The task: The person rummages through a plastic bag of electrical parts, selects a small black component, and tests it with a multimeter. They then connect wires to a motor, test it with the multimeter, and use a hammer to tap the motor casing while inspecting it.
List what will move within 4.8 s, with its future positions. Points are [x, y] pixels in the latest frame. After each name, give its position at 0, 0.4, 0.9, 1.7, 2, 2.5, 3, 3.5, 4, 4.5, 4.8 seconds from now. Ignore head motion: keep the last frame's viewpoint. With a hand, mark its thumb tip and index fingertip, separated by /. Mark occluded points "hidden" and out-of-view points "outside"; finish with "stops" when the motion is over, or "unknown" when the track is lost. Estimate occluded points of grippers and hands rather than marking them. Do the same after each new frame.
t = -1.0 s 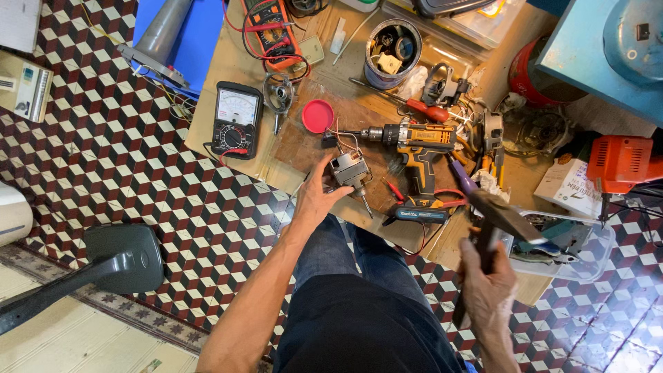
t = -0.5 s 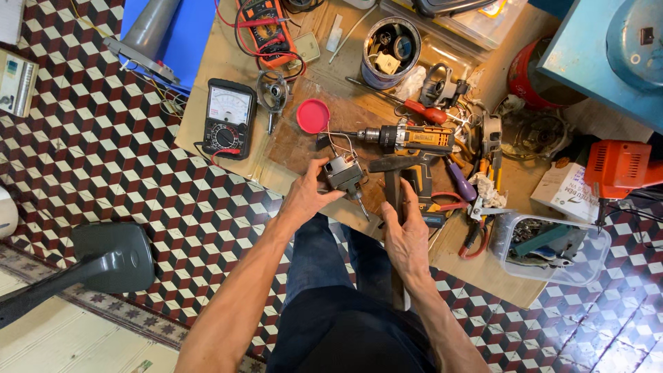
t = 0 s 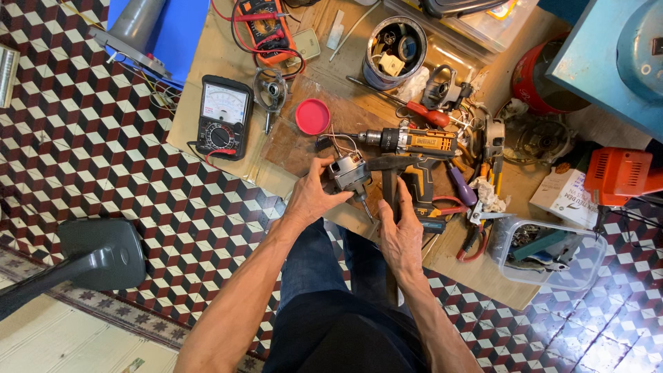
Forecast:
wooden-handled hammer: [391, 209] [392, 207] [390, 205] [409, 199] [392, 202] [391, 201] [398, 199] [393, 197] [529, 212] [509, 203] [493, 210]
right hand: [385, 202]/[402, 178] [384, 197]/[401, 174] [381, 195]/[396, 172] [398, 188]/[415, 165] [384, 193]/[394, 167] [381, 192]/[393, 166] [390, 188]/[402, 162] [382, 186]/[390, 160] [518, 217]/[535, 201] [519, 210]/[545, 199] [476, 241]/[506, 227]

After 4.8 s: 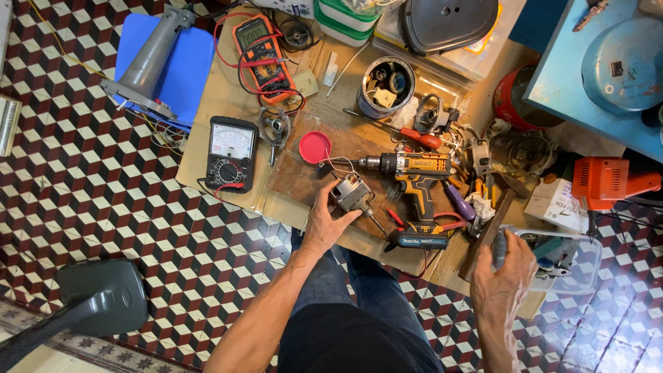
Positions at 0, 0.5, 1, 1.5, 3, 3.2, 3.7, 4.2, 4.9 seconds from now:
left hand: [359, 213]/[337, 181] [342, 206]/[330, 179] [347, 201]/[338, 197] stops
right hand: [484, 249]/[510, 233] [424, 274]/[445, 263] [379, 235]/[376, 230] [373, 237]/[360, 239] [382, 231]/[368, 238] [383, 226]/[364, 247] [384, 232]/[363, 244] [383, 230]/[368, 238] [386, 224]/[365, 244]

